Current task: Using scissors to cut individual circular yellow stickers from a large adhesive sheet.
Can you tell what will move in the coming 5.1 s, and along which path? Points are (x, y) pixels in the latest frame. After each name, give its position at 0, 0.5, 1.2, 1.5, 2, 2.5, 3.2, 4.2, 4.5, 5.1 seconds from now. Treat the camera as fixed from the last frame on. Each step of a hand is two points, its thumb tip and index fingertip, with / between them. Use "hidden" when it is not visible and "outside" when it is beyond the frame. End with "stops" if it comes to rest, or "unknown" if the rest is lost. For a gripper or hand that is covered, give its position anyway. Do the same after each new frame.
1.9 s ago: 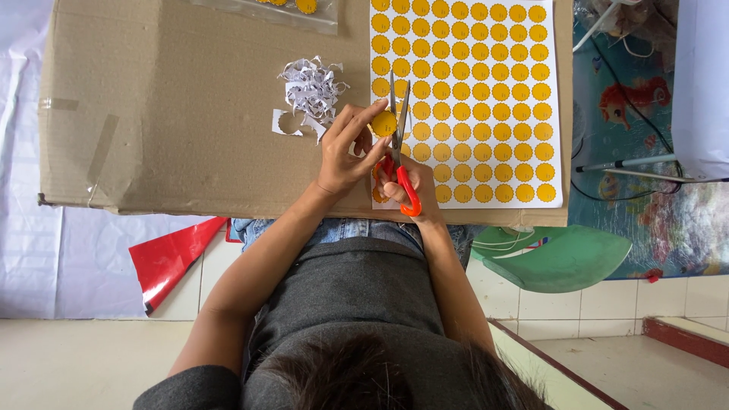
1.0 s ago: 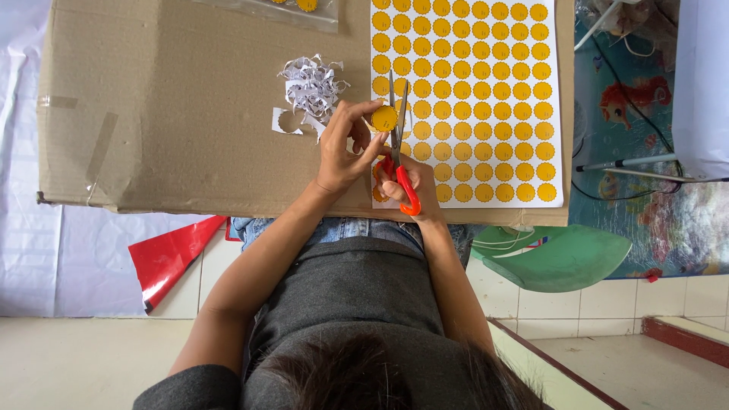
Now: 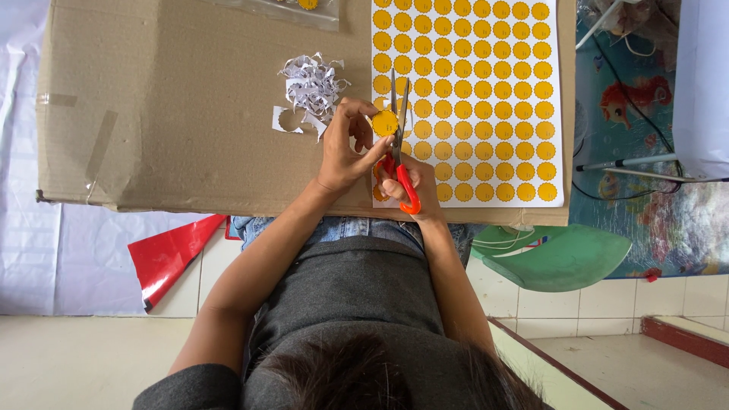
right hand: (379, 183)/(378, 175) (379, 182)/(381, 179) (379, 182)/(377, 173) (378, 182)/(380, 178) (382, 183)/(373, 155) (385, 184)/(376, 157) (383, 183)/(376, 162) (382, 173)/(384, 172) (381, 176)/(382, 183) (386, 165)/(381, 184)

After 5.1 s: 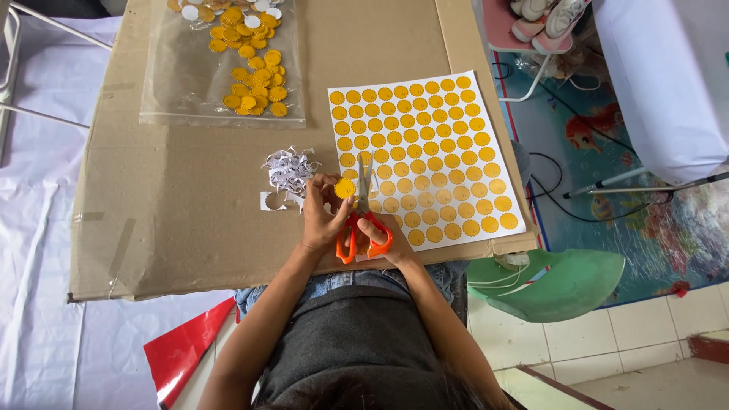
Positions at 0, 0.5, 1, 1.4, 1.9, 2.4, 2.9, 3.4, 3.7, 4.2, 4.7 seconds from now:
red-handled scissors: (363, 211) (363, 209) (362, 209) (363, 208) (363, 204) (364, 204) (363, 203) (358, 208) (355, 210) (348, 208) (349, 216)
round yellow sticker: (344, 188) (345, 187) (345, 187) (344, 187) (348, 188) (348, 188) (329, 154) (245, 103) hidden hidden hidden
left hand: (351, 198)/(333, 184) (350, 197)/(333, 182) (350, 197)/(334, 182) (348, 196)/(331, 181) (354, 198)/(338, 178) (354, 200)/(338, 179) (335, 165)/(322, 147) (266, 125)/(260, 106) (317, 188)/(308, 151) (334, 222)/(335, 192) (337, 234)/(354, 211)
right hand: (356, 220)/(357, 237) (357, 218)/(353, 241) (357, 221)/(356, 240) (356, 221)/(356, 239) (352, 212)/(353, 227) (353, 208)/(353, 227) (350, 210)/(352, 229) (344, 222)/(352, 239) (340, 219)/(355, 231) (330, 216)/(347, 229) (354, 231)/(360, 235)

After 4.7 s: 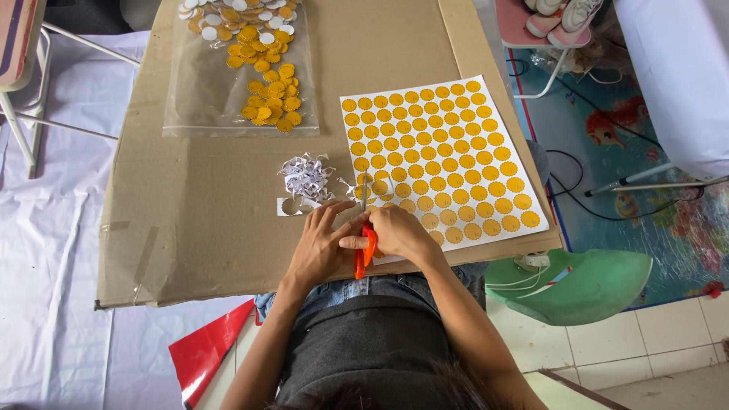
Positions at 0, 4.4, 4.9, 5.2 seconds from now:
red-handled scissors: (363, 221) (379, 203) stops
left hand: (352, 238)/(367, 216) (378, 222)/(382, 203) (381, 219)/(383, 201) (384, 223)/(382, 199)

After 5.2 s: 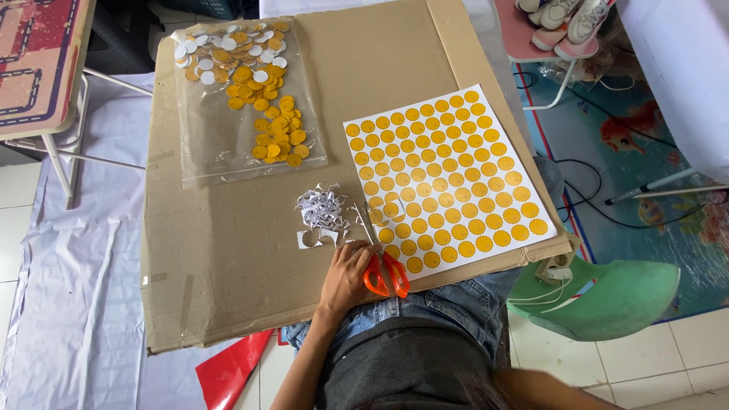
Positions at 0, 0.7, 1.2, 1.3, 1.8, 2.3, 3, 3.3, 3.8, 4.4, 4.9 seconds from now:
red-handled scissors: (377, 251) (377, 251) (377, 251) (377, 251) (377, 251) (369, 247) (373, 247) (391, 256) (409, 247) (415, 244) (419, 237)
left hand: (385, 270)/(381, 248) (383, 269)/(384, 250) (388, 281)/(375, 252) (385, 278)/(376, 251) (376, 270)/(379, 251) (372, 268)/(372, 249) (365, 264)/(375, 248) (369, 262)/(376, 248) (388, 227)/(381, 208) (384, 230)/(378, 218) (383, 228)/(377, 219)

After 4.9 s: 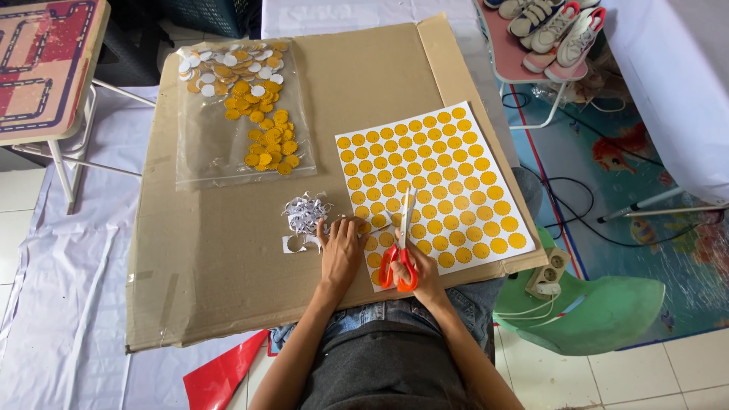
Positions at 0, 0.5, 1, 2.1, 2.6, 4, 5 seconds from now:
red-handled scissors: (401, 243) (402, 242) (386, 265) (380, 273) (379, 274) (384, 272) (384, 270)
small paper strip with yellow stickers: hidden (359, 224) (350, 219) (350, 239) (350, 244) stops
left hand: (367, 234)/(362, 225) (342, 225)/(341, 225) (333, 225)/(335, 226) (356, 250)/(338, 239) (358, 255)/(339, 246) (360, 255)/(335, 244) (357, 254)/(332, 242)
right hand: (388, 264)/(396, 235) (383, 262)/(390, 231) (374, 300)/(374, 261) (366, 300)/(367, 287) (367, 297)/(369, 294) (369, 297)/(371, 293) (374, 294)/(370, 283)

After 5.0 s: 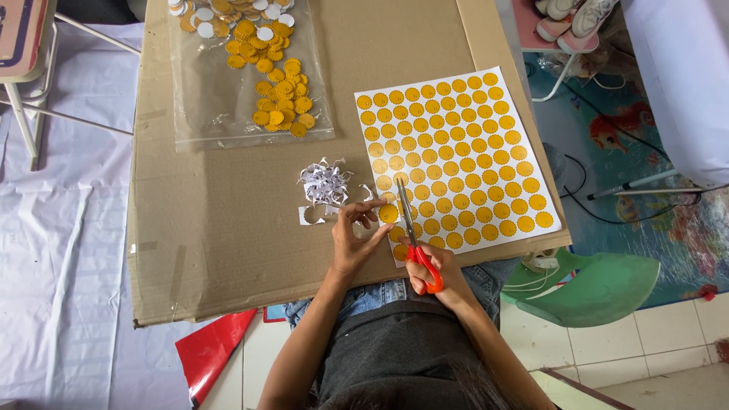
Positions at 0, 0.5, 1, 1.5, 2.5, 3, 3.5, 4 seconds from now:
right hand: (409, 265)/(403, 253) (411, 272)/(408, 268) (407, 273)/(407, 271) (410, 272)/(411, 270) stops

